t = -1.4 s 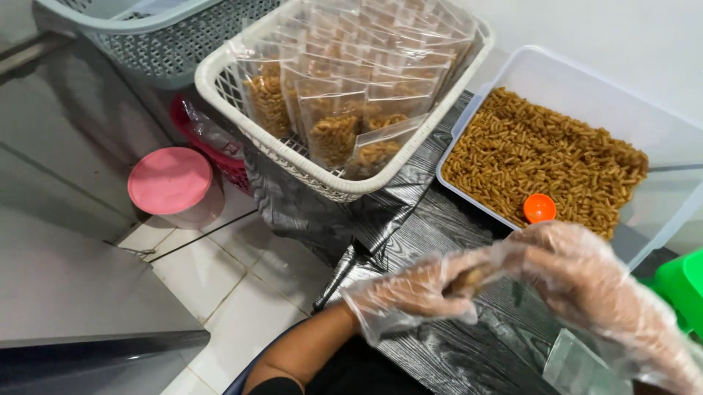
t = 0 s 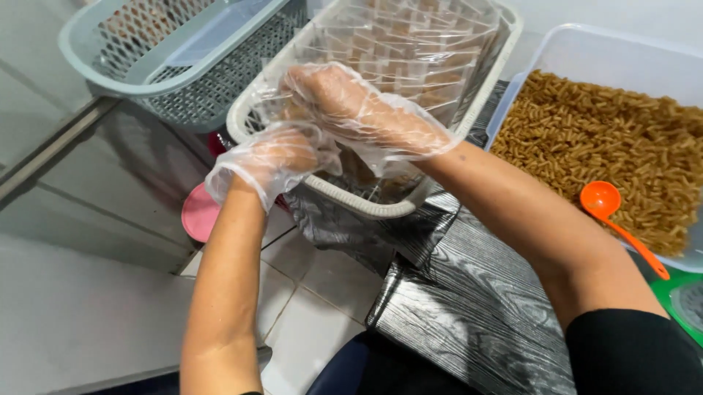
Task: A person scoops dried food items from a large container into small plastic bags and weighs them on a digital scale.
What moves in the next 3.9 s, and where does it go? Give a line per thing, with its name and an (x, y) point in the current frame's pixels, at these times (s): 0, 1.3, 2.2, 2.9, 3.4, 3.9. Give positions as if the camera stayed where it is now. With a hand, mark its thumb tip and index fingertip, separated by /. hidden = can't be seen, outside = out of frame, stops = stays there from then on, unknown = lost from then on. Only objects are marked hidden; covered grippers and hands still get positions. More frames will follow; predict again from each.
single empty clear plastic bag: hidden hidden outside (612, 339) (561, 296) (535, 288)
stack of empty clear plastic bags: (684, 381) (684, 381) (684, 381) (684, 381) (684, 381) outside
right hand: (298, 87)/(303, 107) outside outside (653, 363)/(673, 340) (617, 336)/(625, 319) (640, 355)/(644, 335)

